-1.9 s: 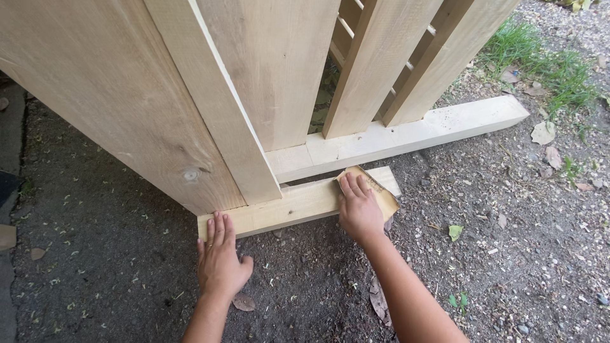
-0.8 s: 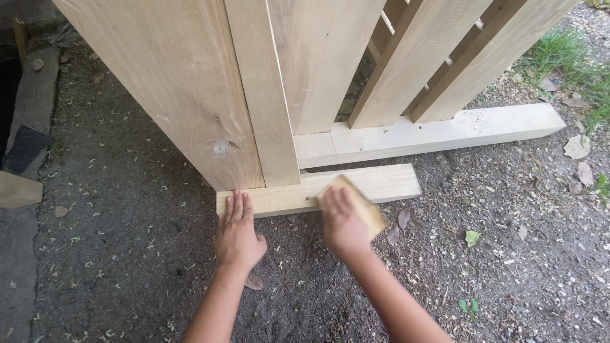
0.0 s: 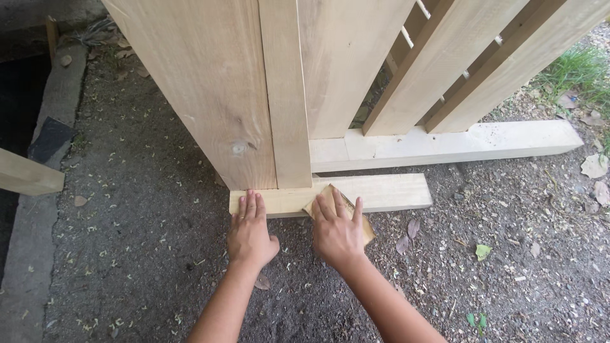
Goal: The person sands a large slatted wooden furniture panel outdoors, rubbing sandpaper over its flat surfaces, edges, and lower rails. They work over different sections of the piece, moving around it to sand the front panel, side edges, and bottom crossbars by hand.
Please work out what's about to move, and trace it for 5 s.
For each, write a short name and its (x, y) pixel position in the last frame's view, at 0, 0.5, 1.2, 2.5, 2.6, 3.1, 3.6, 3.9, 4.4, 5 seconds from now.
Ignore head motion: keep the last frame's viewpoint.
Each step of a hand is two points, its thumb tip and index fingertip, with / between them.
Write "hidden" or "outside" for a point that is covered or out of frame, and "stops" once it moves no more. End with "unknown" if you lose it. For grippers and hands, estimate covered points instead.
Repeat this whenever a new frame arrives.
sandpaper sheet, tan and gray: (340, 213) (342, 207) (384, 193) (356, 198) (389, 199) (373, 204) (352, 198) (367, 210) (348, 204) (354, 197)
left hand: (268, 236)/(254, 192) (279, 234)/(288, 198) (276, 231)/(289, 200) (296, 231)/(301, 199) (302, 236)/(309, 202) (303, 240)/(310, 199) (302, 237)/(306, 198) (300, 238)/(306, 199) (300, 236)/(304, 200) (311, 229)/(304, 200)
right hand: (321, 220)/(317, 195) (323, 225)/(318, 199) (362, 191)/(364, 171) (324, 188)/(332, 173) (345, 190)/(353, 171) (332, 193)/(336, 175) (313, 202)/(314, 180) (335, 219)/(336, 191) (316, 205)/(315, 179) (335, 205)/(335, 176)

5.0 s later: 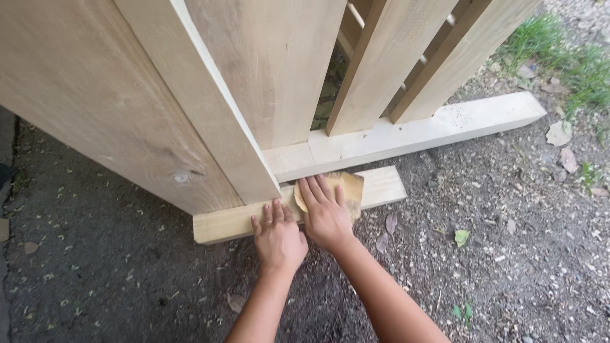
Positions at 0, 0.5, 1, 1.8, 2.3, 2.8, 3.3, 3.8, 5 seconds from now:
sandpaper sheet, tan and gray: (333, 194) (379, 206) (405, 196) (401, 194) (372, 196) (339, 212) (314, 210) (286, 209) (228, 218)
left hand: (293, 234)/(282, 205) (329, 223)/(326, 192) (331, 218)/(335, 187) (333, 224)/(332, 186) (330, 224)/(327, 190) (254, 261)/(239, 225) (269, 249)/(250, 217) (243, 258)/(213, 231) (182, 257)/(157, 222)
right hand: (314, 206)/(310, 176) (349, 201)/(356, 177) (372, 193)/(379, 170) (370, 193)/(383, 171) (343, 194)/(352, 163) (305, 215)/(315, 185) (297, 230)/(283, 193) (261, 230)/(250, 206) (215, 244)/(186, 218)

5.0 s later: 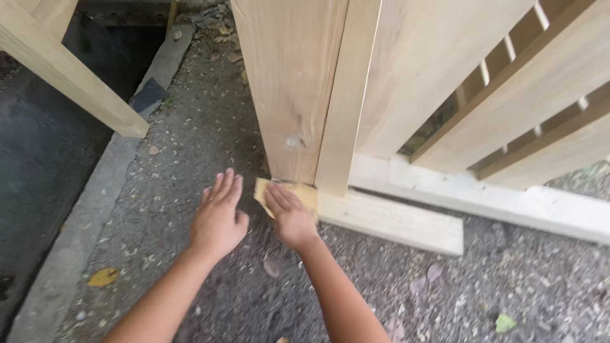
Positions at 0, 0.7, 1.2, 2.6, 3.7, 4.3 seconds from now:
sandpaper sheet, tan and gray: (289, 198) (343, 224) (312, 208) (267, 203) (288, 199) (290, 191)
left hand: (240, 212)/(236, 175) (291, 200)/(305, 187) (270, 218)/(272, 202) (274, 196)/(273, 193) (292, 191)/(306, 209) (296, 187)/(309, 203)
right hand: (269, 214)/(258, 182) (351, 250)/(325, 221) (291, 222)/(296, 204) (331, 208)/(334, 215) (321, 221)/(324, 219) (323, 234)/(345, 210)

